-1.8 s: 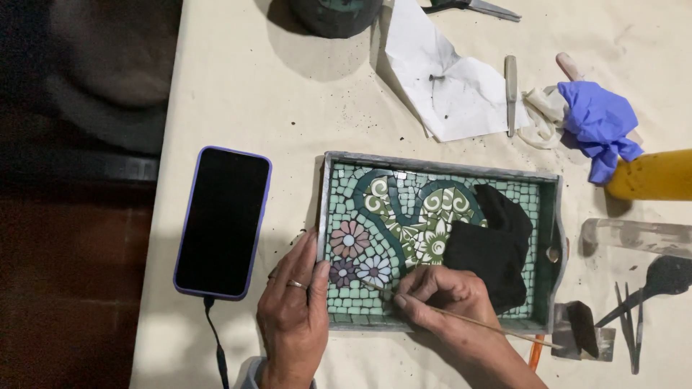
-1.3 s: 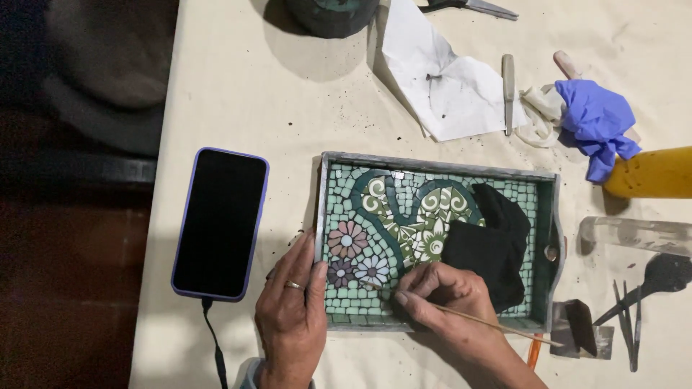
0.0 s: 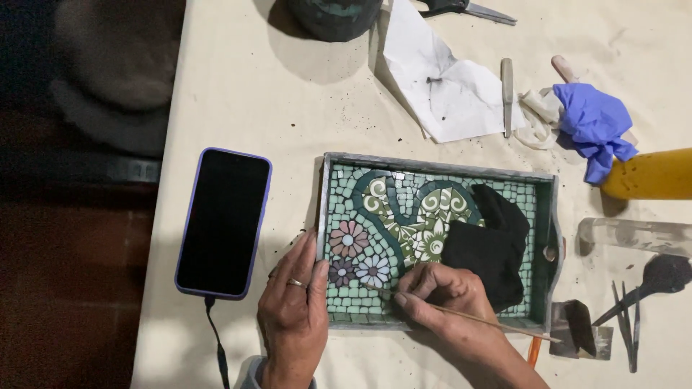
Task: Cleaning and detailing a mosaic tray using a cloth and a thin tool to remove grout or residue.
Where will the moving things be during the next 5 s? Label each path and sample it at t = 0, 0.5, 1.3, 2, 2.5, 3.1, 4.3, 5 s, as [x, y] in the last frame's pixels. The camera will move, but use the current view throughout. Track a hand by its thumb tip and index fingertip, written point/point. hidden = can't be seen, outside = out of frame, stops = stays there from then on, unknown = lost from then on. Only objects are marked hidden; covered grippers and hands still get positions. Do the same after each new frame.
thin wooden stick tool: [458, 313] [456, 314] [458, 312] [477, 316] [440, 317] [450, 305] [444, 315] [430, 329]
right hand: [400, 301]/[421, 314] [398, 304]/[419, 315] [401, 297]/[422, 311] [416, 294]/[438, 307] [381, 309]/[398, 317] [384, 298]/[407, 307] [380, 311]/[400, 318] [373, 320]/[399, 327]

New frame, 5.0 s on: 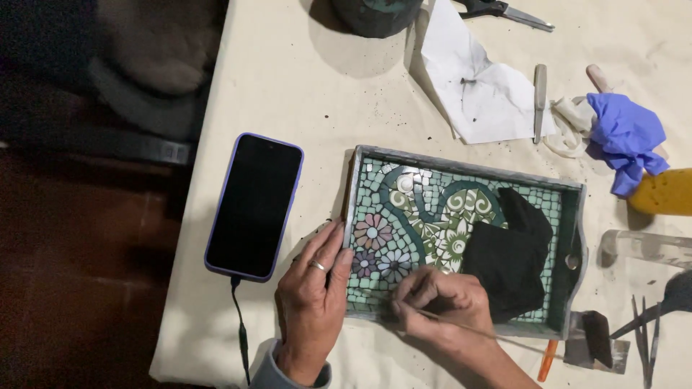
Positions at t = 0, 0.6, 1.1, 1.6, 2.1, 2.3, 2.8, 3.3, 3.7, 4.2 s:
thin wooden stick tool: [454, 325] [454, 334] [452, 329] [452, 330] [453, 330] [452, 333] [455, 325] [446, 326] [444, 325] [443, 314]
right hand: [396, 311]/[423, 320] [386, 317]/[409, 325] [386, 314]/[407, 323] [385, 312]/[407, 324] [387, 314]/[409, 325] [383, 315]/[403, 326] [386, 313]/[409, 322] [378, 313]/[398, 322] [378, 318]/[401, 328] [380, 311]/[399, 320]

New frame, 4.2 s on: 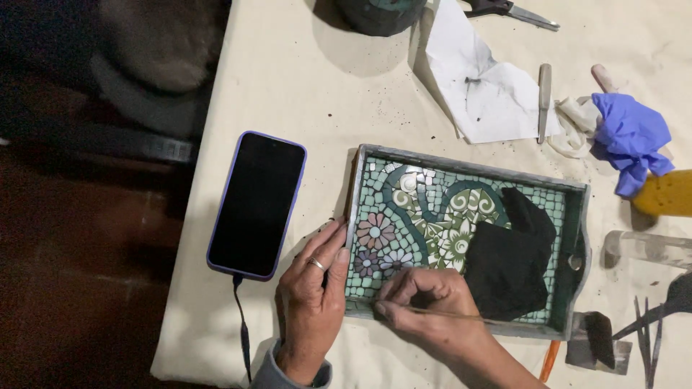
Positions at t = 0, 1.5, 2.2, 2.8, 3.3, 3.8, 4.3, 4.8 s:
thin wooden stick tool: [443, 314] [449, 307] [479, 302] [480, 304] [568, 299] [547, 318] [543, 312] [580, 303]
black cloth: [510, 258] [510, 258] [510, 258] [510, 258] [554, 235] [566, 245] stops
right hand: [380, 311]/[400, 320] [384, 307]/[408, 313] [410, 310]/[433, 309] [416, 312]/[439, 310] [488, 279]/[510, 287] [470, 311]/[489, 316] [473, 303]/[495, 310] [520, 287]/[533, 288]

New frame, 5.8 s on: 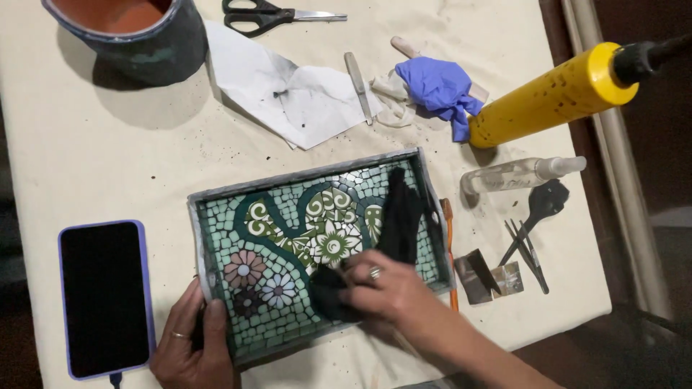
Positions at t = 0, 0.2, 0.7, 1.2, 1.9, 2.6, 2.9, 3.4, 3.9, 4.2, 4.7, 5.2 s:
thin wooden stick tool: [378, 308] [296, 339] [374, 317] [524, 325] [478, 306] [475, 302] [480, 300] [489, 298] [455, 310] stops
black cloth: [381, 249] [341, 267] [380, 245] [337, 255] [330, 252] [331, 253] [331, 251] [330, 252] [327, 258] [323, 257] stops
left hand: [220, 308]/[209, 281] [213, 314]/[212, 288] [289, 311]/[294, 308] [392, 319]/[378, 280] [402, 322]/[373, 269] [401, 321]/[374, 269] [401, 321]/[373, 268] [399, 320]/[372, 269] [391, 321]/[369, 276] stops
right hand: [352, 315]/[336, 299] [278, 340]/[278, 336] [355, 276]/[350, 273] [464, 287]/[473, 274] [424, 261]/[439, 271] [423, 266]/[440, 277] [426, 266]/[446, 278] [432, 264]/[442, 275] [426, 266]/[435, 282] stops

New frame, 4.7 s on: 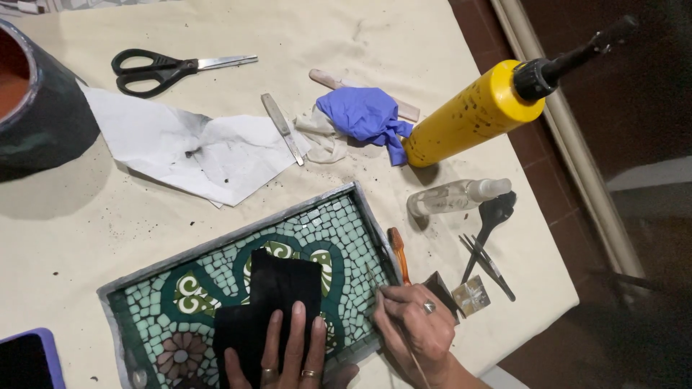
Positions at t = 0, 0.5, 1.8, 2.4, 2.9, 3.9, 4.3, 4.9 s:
thin wooden stick tool: [407, 346] [408, 346] [406, 343] [407, 338] [431, 338] [482, 339] stops
black cloth: [271, 307] [271, 308] [271, 306] [274, 305] [278, 309] [289, 345] stops
left hand: [353, 362]/[322, 318] [352, 360]/[322, 318] [351, 360]/[323, 317] [355, 360]/[323, 314] [346, 349]/[340, 320] [373, 259]/[376, 259] [378, 259]/[382, 254] [366, 259]/[378, 249]
right hand: [371, 303]/[381, 314] [372, 301]/[384, 314] [370, 301]/[378, 310] [374, 299]/[387, 309] [392, 294]/[397, 306] [453, 300]/[463, 309] stops

